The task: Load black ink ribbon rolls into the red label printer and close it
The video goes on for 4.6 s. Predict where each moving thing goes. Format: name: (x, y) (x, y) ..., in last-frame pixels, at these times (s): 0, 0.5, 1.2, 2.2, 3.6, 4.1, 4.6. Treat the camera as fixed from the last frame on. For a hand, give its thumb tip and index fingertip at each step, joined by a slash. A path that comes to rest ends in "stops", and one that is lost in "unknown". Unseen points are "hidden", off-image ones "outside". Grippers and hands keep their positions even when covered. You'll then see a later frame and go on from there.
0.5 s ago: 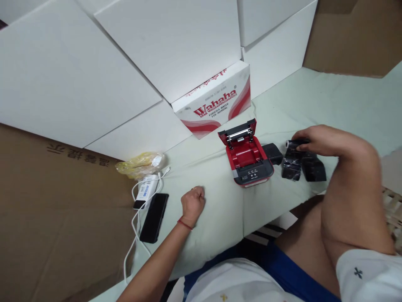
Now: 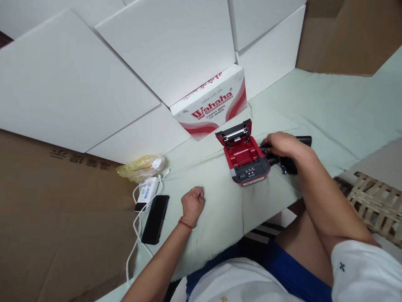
thick black ribbon roll: (269, 149) (297, 173) hidden (242, 156) (242, 156) (260, 153) (281, 149)
left hand: (197, 198)/(202, 199) (198, 199)/(202, 200) (242, 189)/(248, 175) (243, 186)/(248, 175) (237, 174)/(225, 164) (200, 174)/(204, 173) (199, 177)/(202, 179)
right hand: (267, 151)/(262, 148) (305, 169)/(285, 162) unknown

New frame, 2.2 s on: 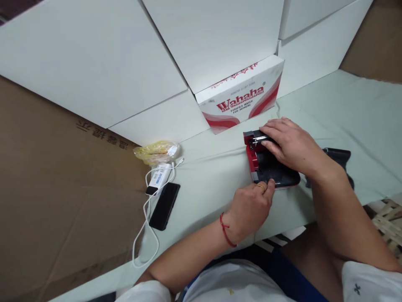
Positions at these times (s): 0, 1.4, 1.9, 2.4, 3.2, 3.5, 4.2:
black ink ribbon roll: (316, 155) (316, 155) (316, 155) (320, 158) (327, 162) (296, 180) (264, 157)
thick black ribbon roll: (267, 159) (267, 159) (290, 159) (315, 159) (302, 161) stops
left hand: (265, 193)/(272, 182) (262, 178)/(245, 164) (216, 170)/(220, 170) (212, 172)/(215, 175) stops

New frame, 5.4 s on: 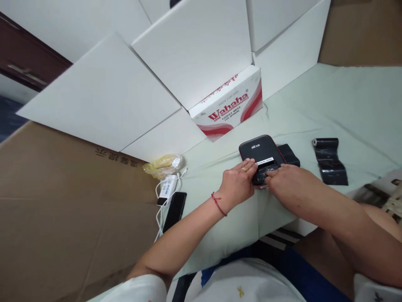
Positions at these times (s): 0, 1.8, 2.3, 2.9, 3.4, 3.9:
black ink ribbon roll: (325, 143) (325, 143) (333, 150) (262, 159) (257, 158) (320, 143)
left hand: (249, 180)/(262, 168) (223, 184)/(228, 185) (223, 184)/(228, 184) (224, 183)/(229, 184) (224, 183)/(230, 185) (226, 131)/(239, 132)

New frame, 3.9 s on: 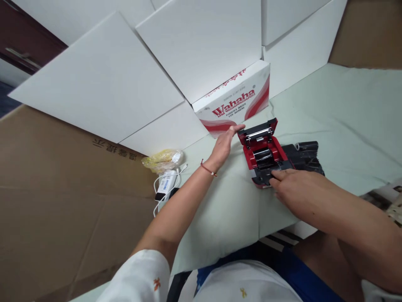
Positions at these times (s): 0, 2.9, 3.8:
black ink ribbon roll: (307, 148) (301, 170) (265, 160)
left hand: (231, 127)/(244, 128) (225, 172)/(229, 173) (225, 167)/(231, 167)
right hand: (279, 190)/(270, 189) (302, 171)/(291, 163) (268, 182)/(259, 176)

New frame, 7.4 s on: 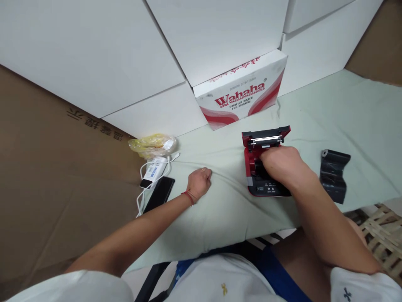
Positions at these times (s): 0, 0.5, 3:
black ink ribbon roll: (277, 158) (286, 155) (309, 158)
black ink ribbon roll: (335, 157) (335, 157) (261, 163)
left hand: (203, 180)/(209, 181) (203, 180)/(209, 181) (244, 211)/(267, 196)

